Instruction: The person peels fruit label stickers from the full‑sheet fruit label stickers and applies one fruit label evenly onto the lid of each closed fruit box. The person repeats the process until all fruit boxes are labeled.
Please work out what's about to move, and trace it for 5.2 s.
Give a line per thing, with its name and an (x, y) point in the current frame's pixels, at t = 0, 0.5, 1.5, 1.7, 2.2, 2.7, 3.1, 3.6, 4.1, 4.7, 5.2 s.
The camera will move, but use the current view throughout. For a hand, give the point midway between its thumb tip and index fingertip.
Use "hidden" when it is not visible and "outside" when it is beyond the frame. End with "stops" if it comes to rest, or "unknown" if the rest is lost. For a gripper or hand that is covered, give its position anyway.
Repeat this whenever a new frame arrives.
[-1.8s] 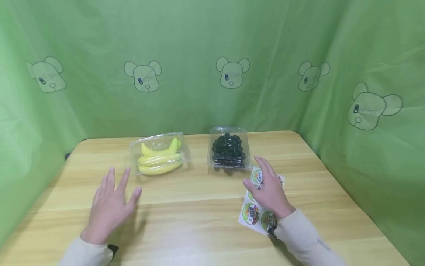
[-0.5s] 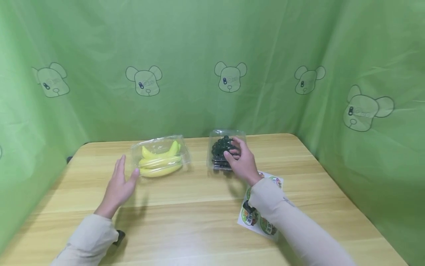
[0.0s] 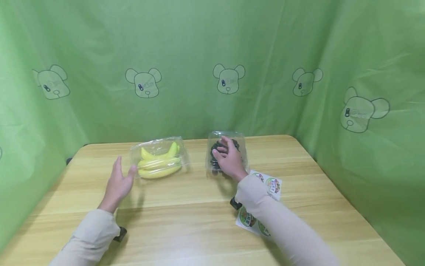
right hand: (227, 142) (217, 140) (211, 140) (210, 140) (204, 142) (200, 145) (201, 147) (201, 149) (198, 152) stops

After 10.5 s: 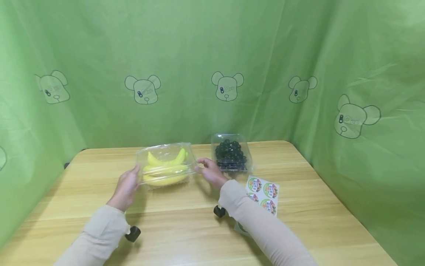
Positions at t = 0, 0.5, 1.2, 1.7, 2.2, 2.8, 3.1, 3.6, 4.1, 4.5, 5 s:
clear plastic box of bananas: (165, 166) (176, 163) (180, 161) (181, 162) (182, 165) (183, 166) (183, 168) (184, 170) (186, 172) (188, 175) (189, 178)
left hand: (148, 166) (159, 164) (163, 163) (163, 166) (165, 171) (165, 173) (165, 175) unknown
right hand: (206, 164) (216, 161) (221, 160) (222, 161) (223, 163) (224, 166) (225, 168) (225, 169) (228, 169) stops

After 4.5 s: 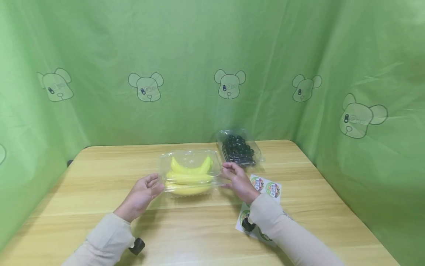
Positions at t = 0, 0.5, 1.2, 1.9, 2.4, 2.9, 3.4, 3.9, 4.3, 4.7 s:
clear plastic box of bananas: (190, 174) (191, 176) (192, 180) (193, 183) (193, 186) stops
left hand: (171, 179) (173, 183) (174, 187) (175, 190) (175, 192) (175, 194) (175, 194) (176, 188) (177, 185) (179, 184)
right hand: (232, 168) (233, 169) (234, 173) (234, 177) (235, 179) (235, 180) (234, 180) (235, 180) (244, 183) (251, 195)

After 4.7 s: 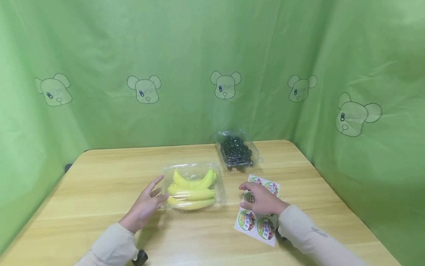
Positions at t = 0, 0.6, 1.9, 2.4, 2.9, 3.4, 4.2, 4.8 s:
sheet of round fruit label stickers: (259, 207) (258, 206) (256, 191) (257, 190) (258, 186) stops
right hand: (249, 195) (256, 206) (258, 194) (258, 192) (257, 189) (257, 187) stops

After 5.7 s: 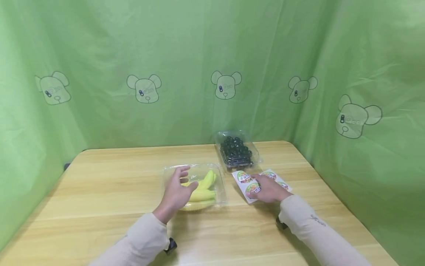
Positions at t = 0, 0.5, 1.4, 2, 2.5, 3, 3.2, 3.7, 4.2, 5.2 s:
clear plastic box of bananas: (193, 188) (193, 188) (193, 188) (190, 188) (183, 185) stops
left hand: (205, 174) (221, 170) (250, 174) (248, 179) (239, 177) (241, 179) (242, 181) (243, 181) (249, 181) (252, 185)

